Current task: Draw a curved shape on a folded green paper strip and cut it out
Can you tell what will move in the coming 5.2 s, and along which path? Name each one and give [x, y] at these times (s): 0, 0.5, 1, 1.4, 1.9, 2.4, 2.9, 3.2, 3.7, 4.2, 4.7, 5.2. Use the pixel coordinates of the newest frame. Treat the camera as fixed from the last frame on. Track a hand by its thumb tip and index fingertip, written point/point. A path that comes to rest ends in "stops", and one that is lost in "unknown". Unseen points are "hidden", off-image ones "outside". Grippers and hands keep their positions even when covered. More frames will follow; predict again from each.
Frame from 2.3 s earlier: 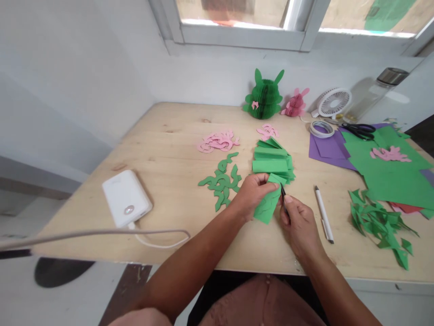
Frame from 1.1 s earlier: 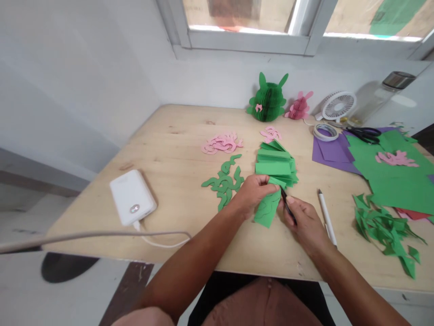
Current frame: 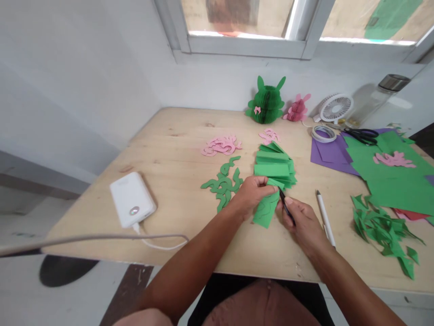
left hand: [280, 190]/[277, 191] [281, 189]/[276, 191] [278, 188]/[272, 191] [278, 188]/[272, 191] [278, 189]/[273, 192] [277, 190]/[273, 192] [277, 190]/[273, 193] [277, 192]/[272, 193] [276, 191]/[269, 194] stops
right hand: [284, 198]/[287, 220] [285, 197]/[284, 217] [284, 198]/[279, 212] [284, 198]/[281, 215] [284, 199]/[287, 221] [283, 199]/[287, 222] [283, 200]/[288, 221] [283, 199]/[288, 221] [282, 199]/[283, 219] [282, 200]/[281, 216] [282, 200]/[286, 220] [282, 200]/[279, 215]

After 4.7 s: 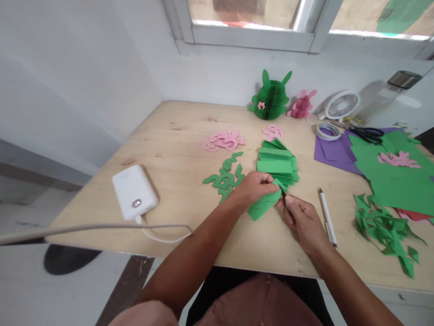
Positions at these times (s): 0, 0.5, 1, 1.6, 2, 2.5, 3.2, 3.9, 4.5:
right hand: [285, 197]/[288, 217] [284, 197]/[281, 212] [285, 197]/[281, 212] [284, 197]/[286, 215] [284, 198]/[279, 211] [285, 197]/[281, 209] [285, 197]/[288, 217] [284, 197]/[289, 218] [284, 197]/[287, 215]

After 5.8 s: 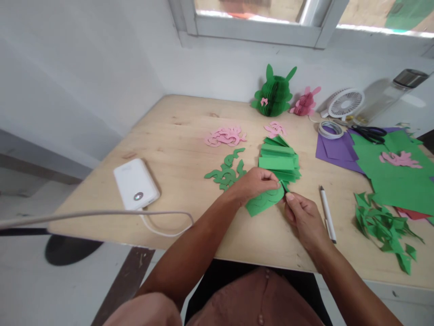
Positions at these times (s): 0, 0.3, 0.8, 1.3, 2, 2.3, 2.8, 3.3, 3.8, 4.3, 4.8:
small black snips: [286, 197] [286, 197] [286, 196] [285, 197] [285, 197] [293, 197] [297, 193] [297, 191] [291, 197] stops
right hand: [285, 194]/[290, 213] [286, 194]/[288, 212] [285, 194]/[292, 215] [285, 195]/[288, 213] [284, 194]/[288, 212] [292, 192]/[290, 208] [285, 197]/[287, 199] [291, 194]/[287, 195] [291, 193]/[292, 209] stops

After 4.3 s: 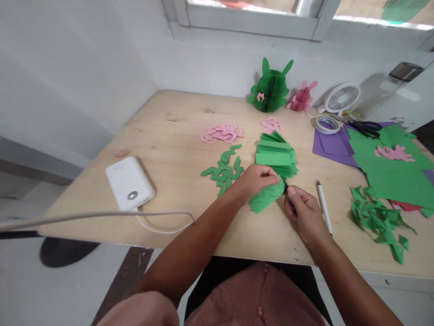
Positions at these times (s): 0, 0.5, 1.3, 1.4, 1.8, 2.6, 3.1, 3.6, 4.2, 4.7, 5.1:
folded green paper strip: [268, 193] [268, 193] [266, 194] [266, 194] [265, 195] [265, 195] [265, 195] [268, 188] [268, 172] [266, 165] [270, 164]
small black snips: [288, 192] [287, 192] [286, 191] [286, 192] [286, 191] [286, 192] [285, 192] [290, 192] [294, 172] [283, 156] [288, 155]
left hand: [283, 181]/[278, 184] [282, 180]/[277, 185] [283, 182]/[277, 186] [282, 182]/[277, 186] [282, 184]/[278, 188] [282, 184]/[277, 188] [282, 185]/[277, 189] [282, 174]/[277, 178] [269, 154]/[264, 160] [270, 155]/[266, 157] [276, 158]/[269, 165]
right hand: [287, 189]/[290, 205] [286, 189]/[290, 205] [285, 190]/[289, 205] [285, 189]/[289, 205] [285, 191]/[289, 206] [285, 191]/[291, 208] [285, 190]/[290, 206] [290, 188]/[286, 198] [278, 175]/[279, 171] [268, 159]/[272, 163] [272, 156]/[275, 162]

